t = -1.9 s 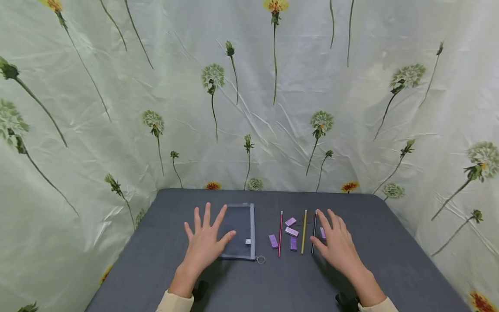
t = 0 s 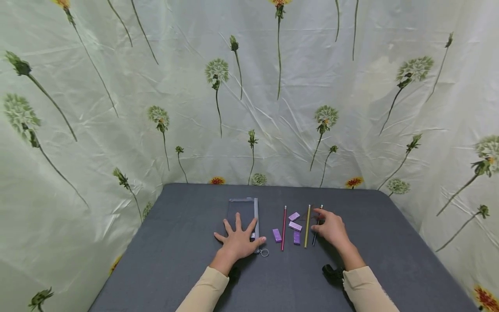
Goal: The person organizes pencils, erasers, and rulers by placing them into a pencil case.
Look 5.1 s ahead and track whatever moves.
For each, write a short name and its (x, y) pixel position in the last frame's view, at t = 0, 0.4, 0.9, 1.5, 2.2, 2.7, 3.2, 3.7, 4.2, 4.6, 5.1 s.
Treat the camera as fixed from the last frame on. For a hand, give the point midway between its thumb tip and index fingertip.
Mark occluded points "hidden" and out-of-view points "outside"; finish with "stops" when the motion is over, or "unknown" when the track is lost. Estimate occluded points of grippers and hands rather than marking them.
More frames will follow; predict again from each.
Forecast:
gray mesh pencil case: (244, 221) (244, 221) (245, 220) (247, 218) (250, 216) (252, 214) (254, 214) stops
black pencil: (317, 226) (318, 224) (319, 226) (319, 224) (314, 216) (307, 215) (301, 215) (292, 212) (279, 205) (265, 204) (262, 205)
left hand: (258, 229) (261, 233) (260, 231) (257, 221) (251, 214) (248, 209) (248, 207) (251, 208) (250, 204) stops
right hand: (312, 220) (312, 223) (315, 222) (317, 221) (313, 216) (305, 215) (297, 214) (287, 211) (274, 202) (260, 202) (257, 203)

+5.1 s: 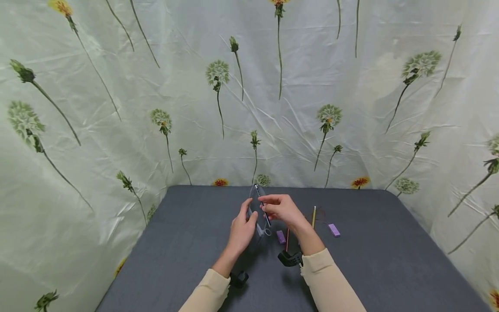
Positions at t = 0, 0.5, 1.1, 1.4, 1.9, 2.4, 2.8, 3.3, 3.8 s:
black pencil: (264, 206) (262, 208) (258, 207) (257, 208) (256, 209) (255, 209) (247, 217) stops
left hand: (252, 206) (250, 206) (249, 206) (247, 205) (243, 205) stops
right hand: (259, 205) (258, 207) (253, 207) (251, 209) (250, 210) (251, 211) (254, 208) (258, 206) (264, 202)

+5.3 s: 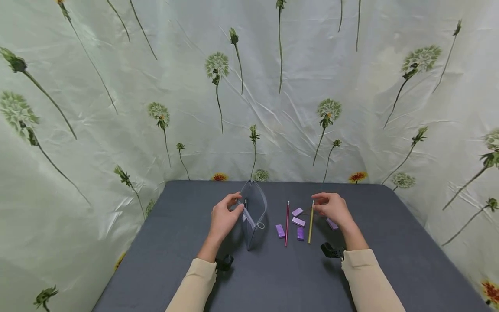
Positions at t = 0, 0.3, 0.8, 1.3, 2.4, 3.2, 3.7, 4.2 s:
yellow pencil: (311, 222) (311, 222) (311, 222) (312, 223) (316, 219) (308, 213) (298, 211) (285, 209)
right hand: (312, 203) (309, 212) (307, 220) (308, 220) (312, 217) (303, 209) (293, 209) (281, 208)

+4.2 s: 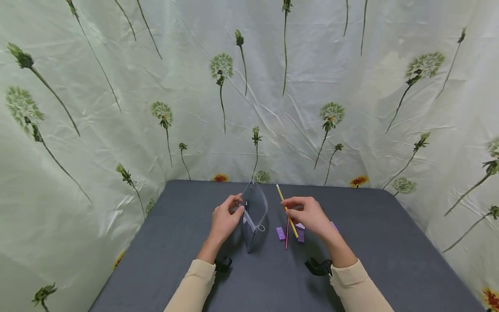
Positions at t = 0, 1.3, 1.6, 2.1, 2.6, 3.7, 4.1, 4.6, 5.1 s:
yellow pencil: (288, 211) (260, 203) (258, 203) (255, 205) (254, 206) (248, 211) stops
right hand: (282, 210) (254, 202) (252, 202) (248, 203) (247, 204) (250, 208) (251, 206) (261, 204) (275, 209)

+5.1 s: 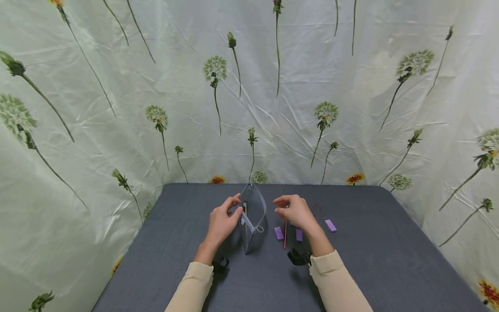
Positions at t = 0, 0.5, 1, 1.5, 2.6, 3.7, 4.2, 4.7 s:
red pencil: (285, 228) (285, 228) (285, 226) (285, 226) (282, 219) (275, 209) (263, 214) (259, 213)
right hand: (272, 209) (280, 215) (281, 221) (280, 220) (279, 213) (271, 205) (258, 210) (256, 210)

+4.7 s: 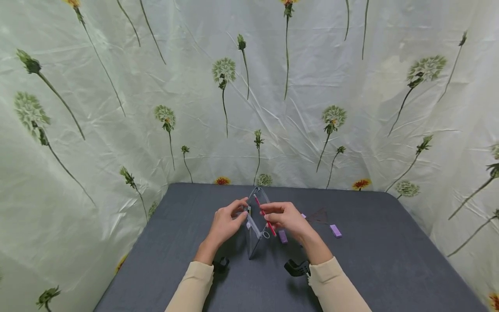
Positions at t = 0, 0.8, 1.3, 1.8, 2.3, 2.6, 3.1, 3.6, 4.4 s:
red pencil: (265, 216) (267, 212) (266, 208) (261, 208) (258, 210) (259, 210) (258, 211) (249, 226) (248, 226)

